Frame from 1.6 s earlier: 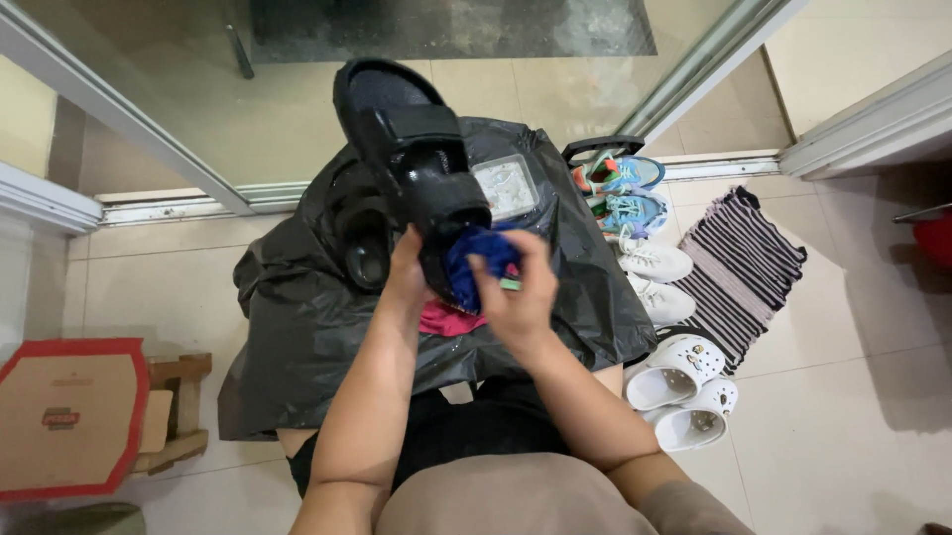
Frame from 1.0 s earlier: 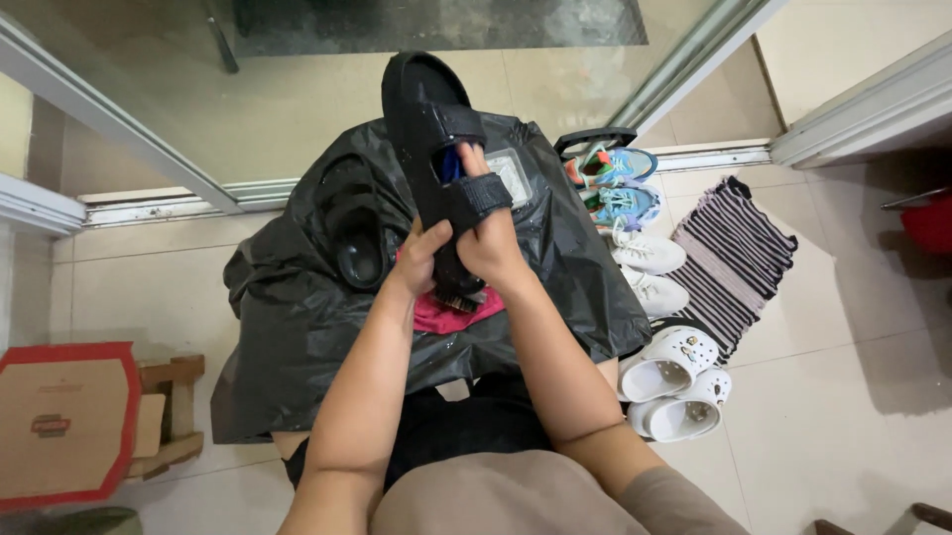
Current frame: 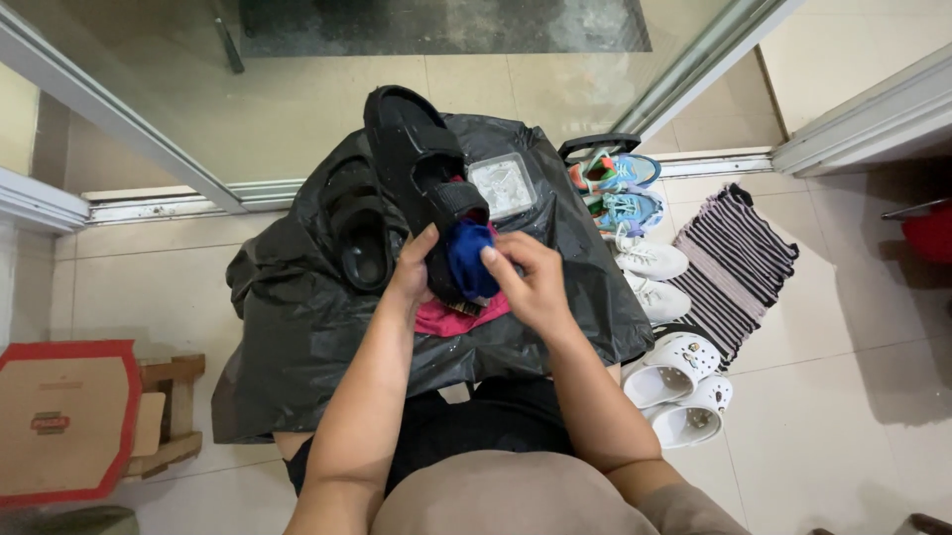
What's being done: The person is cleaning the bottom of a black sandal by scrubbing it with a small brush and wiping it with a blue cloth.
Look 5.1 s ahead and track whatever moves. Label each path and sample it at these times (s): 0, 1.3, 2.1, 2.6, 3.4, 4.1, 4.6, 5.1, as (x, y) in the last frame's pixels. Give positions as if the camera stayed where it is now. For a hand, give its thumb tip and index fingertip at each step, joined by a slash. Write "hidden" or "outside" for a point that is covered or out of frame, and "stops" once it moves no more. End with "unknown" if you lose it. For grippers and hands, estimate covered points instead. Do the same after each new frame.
black two-strap sandal: (427, 190) (425, 166) (377, 162) (395, 153) (395, 171) (373, 155) (431, 179) (486, 173)
blue and red cloth: (472, 260) (441, 216) (497, 269) (461, 240) (496, 251) (467, 244) (513, 269) (465, 226)
left hand: (435, 231)/(447, 211) (423, 206)/(461, 208) (376, 202)/(420, 184) (436, 210)/(425, 199) (379, 189)/(433, 167) (426, 224)/(407, 190) (471, 237)/(394, 167) (472, 269)/(441, 186)
right hand: (485, 255)/(485, 256) (410, 311)/(439, 214) (515, 256)/(512, 238) (457, 253)/(456, 232) (490, 266)/(476, 265) (484, 264)/(463, 243) (525, 248)/(516, 246) (476, 242)/(475, 219)

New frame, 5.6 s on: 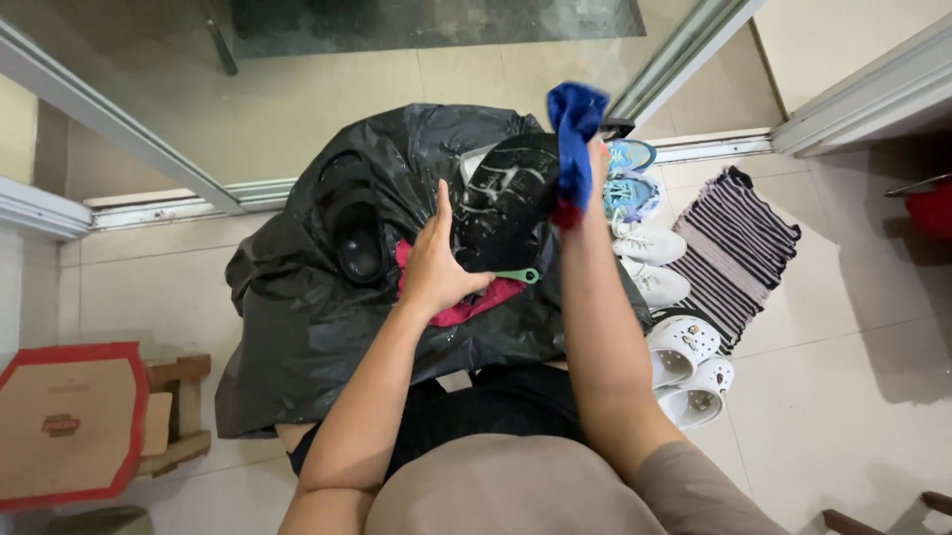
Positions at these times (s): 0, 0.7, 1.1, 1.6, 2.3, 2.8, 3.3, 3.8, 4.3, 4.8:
black two-strap sandal: (510, 201) (482, 198) (468, 199) (454, 188) (455, 175) (463, 173) (428, 186) (399, 169) (395, 167) (370, 160)
blue and red cloth: (574, 146) (540, 177) (490, 226) (506, 260) (508, 224) (518, 217) (505, 204) (493, 191) (499, 186) (477, 189)
left hand: (489, 279)/(440, 178) (434, 216)/(406, 204) (475, 251)/(482, 238) (396, 232)/(442, 197) (460, 277)/(441, 232) (477, 270)/(465, 218) (442, 210)/(404, 187) (403, 193)/(352, 168) (431, 205)/(420, 199) (430, 198)/(404, 203)
right hand: (581, 117)/(572, 100) (554, 170)/(558, 171) (505, 199)/(532, 172) (485, 243)/(512, 213) (519, 216)/(525, 184) (509, 211)/(516, 201) (500, 186)/(492, 200) (503, 184)/(505, 176) (493, 181)/(502, 176) (463, 187)/(470, 178)

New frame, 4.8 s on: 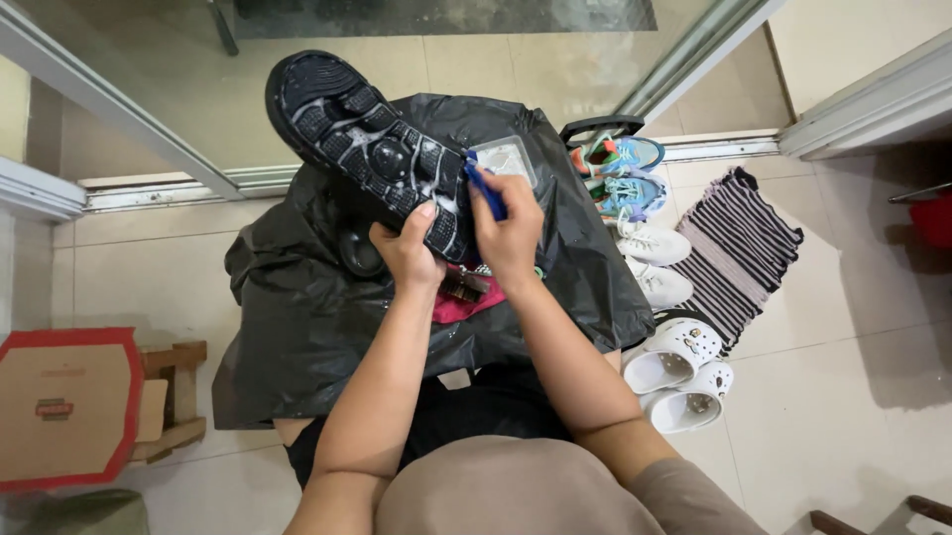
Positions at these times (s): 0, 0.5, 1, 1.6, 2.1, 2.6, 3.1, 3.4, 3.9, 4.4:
black two-strap sandal: (375, 156) (290, 148) (335, 151) (332, 158) (300, 158) (290, 155) (305, 149) (341, 162) (347, 159) (323, 156)
blue and red cloth: (485, 190) (444, 262) (473, 203) (464, 234) (436, 278) (468, 194) (487, 209) (481, 182) (462, 195) (442, 228)
left hand: (436, 197)/(408, 201) (368, 184)/(347, 185) (414, 193)/(382, 187) (396, 211)/(379, 196) (362, 202)/(349, 190) (365, 189)/(364, 169) (385, 197)/(360, 197) (431, 204)/(404, 191) (427, 203)/(407, 192) (396, 190)/(376, 196)
right hand: (471, 187)/(478, 178) (452, 252)/(443, 237) (463, 160)/(468, 153) (462, 205)/(468, 202) (438, 243)/(444, 242) (454, 186)/(464, 179) (480, 187)/(494, 187) (462, 144)/(470, 141) (447, 189)/(449, 185) (434, 240)/(432, 240)

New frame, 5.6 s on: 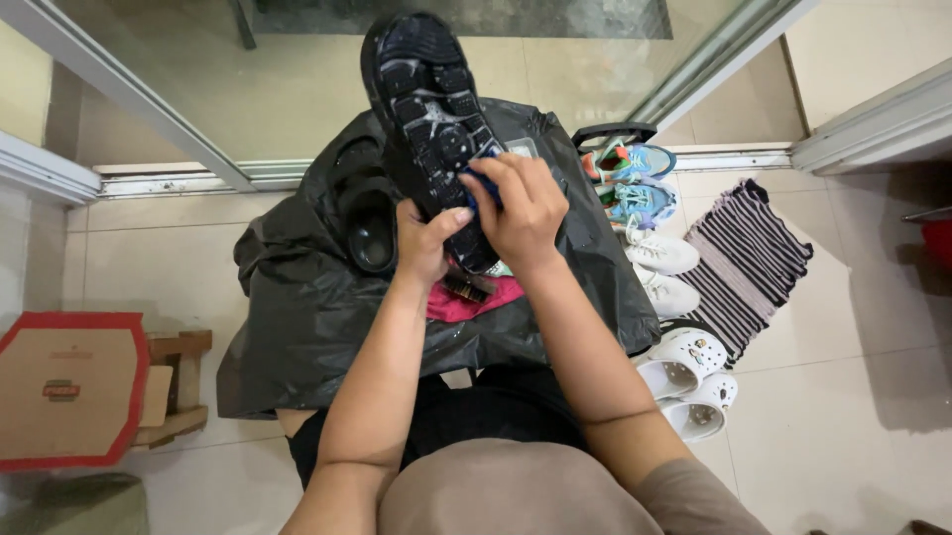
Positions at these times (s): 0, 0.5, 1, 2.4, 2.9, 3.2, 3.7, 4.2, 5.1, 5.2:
black two-strap sandal: (436, 141) (372, 133) (433, 124) (475, 182) (446, 160) (483, 179) (482, 197) (472, 201) stops
blue and red cloth: (482, 178) (488, 228) hidden (477, 197) (451, 235) (477, 179) (514, 146) (503, 172) (493, 175) (500, 176)
left hand: (473, 208)/(459, 199) (399, 170)/(395, 185) (421, 182)/(449, 225) (470, 214)/(466, 237) (418, 199)/(439, 244) (448, 217)/(456, 263) (451, 236)/(451, 277) (432, 229)/(427, 272) (439, 231)/(426, 269) (439, 233)/(426, 269)
right hand: (470, 171)/(472, 163) (504, 208)/(504, 202) (446, 202)/(434, 158) (456, 167)/(486, 120) (448, 245)/(445, 221) (491, 185)/(490, 170) (507, 146)/(509, 136) (494, 181)/(486, 173) (484, 170)/(480, 162) (483, 174)/(488, 167)

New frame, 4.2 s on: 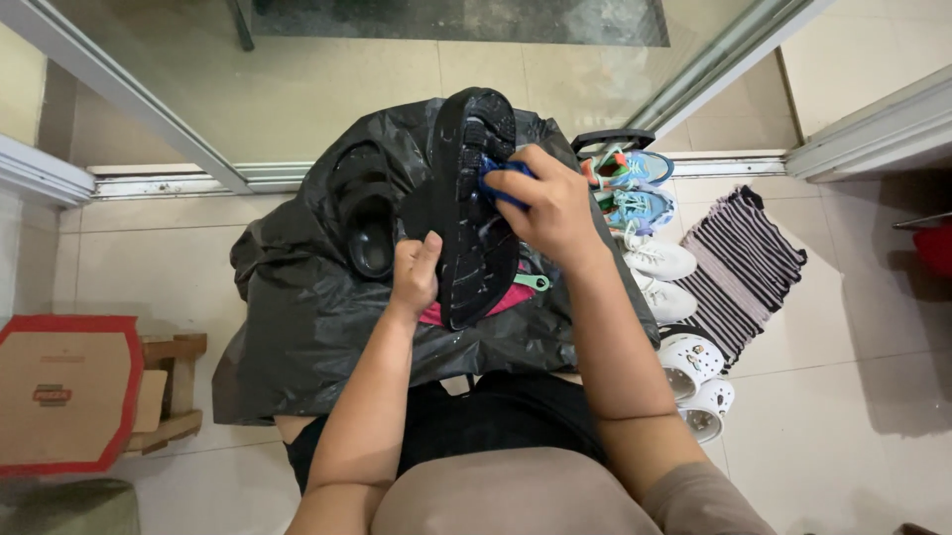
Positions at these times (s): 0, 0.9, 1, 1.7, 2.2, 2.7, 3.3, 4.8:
black two-strap sandal: (473, 208) (470, 205) (472, 205) (469, 211) (434, 176) (457, 182) (441, 212) (454, 233)
blue and red cloth: (506, 181) (496, 184) (503, 185) (508, 193) (532, 203) (511, 202) (508, 212) (499, 200)
left hand: (432, 236)/(427, 279) (439, 238)/(426, 276) (439, 240)/(426, 276) (462, 275)/(425, 280) (426, 254)/(408, 258) (455, 247)/(433, 201) (459, 249)/(435, 211) (460, 253)/(444, 233)
right hand: (496, 190)/(489, 182) (487, 179)/(484, 172) (486, 184)/(491, 177) (503, 191)/(507, 194) (521, 188)/(531, 182) (477, 210)/(485, 171) (480, 214)/(490, 172) (488, 209)/(479, 200)

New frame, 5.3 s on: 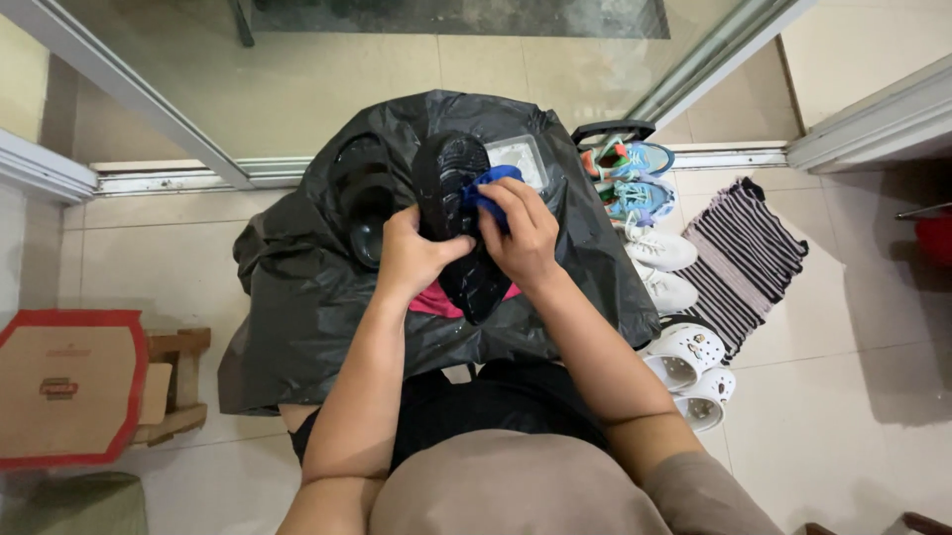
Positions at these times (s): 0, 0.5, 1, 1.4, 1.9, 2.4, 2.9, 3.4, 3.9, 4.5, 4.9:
black two-strap sandal: (461, 223) (457, 220) (459, 206) (469, 226) (469, 231) (477, 238) (448, 247) (461, 245) (451, 220) stops
blue and red cloth: (491, 193) (496, 190) (521, 177) (480, 168) (478, 181) (504, 163) (428, 190) (487, 156) (528, 192) (490, 188) (482, 183)
left hand: (468, 241)/(449, 225) (466, 238)/(443, 218) (466, 227)/(443, 206) (474, 240)/(454, 221) (472, 250)/(458, 230) (477, 255)/(466, 232) (475, 244)/(459, 217) (464, 255)/(452, 232) (456, 228)/(439, 210) stops
right hand: (482, 205)/(475, 189) (488, 215)/(469, 191) (545, 175)/(538, 154) (484, 178)/(470, 170) (471, 200)/(453, 190) (529, 145)/(514, 164) (450, 162)/(459, 173) (511, 124)/(508, 158) (532, 143)/(530, 151) (494, 202)/(484, 195) (488, 202)/(477, 201)

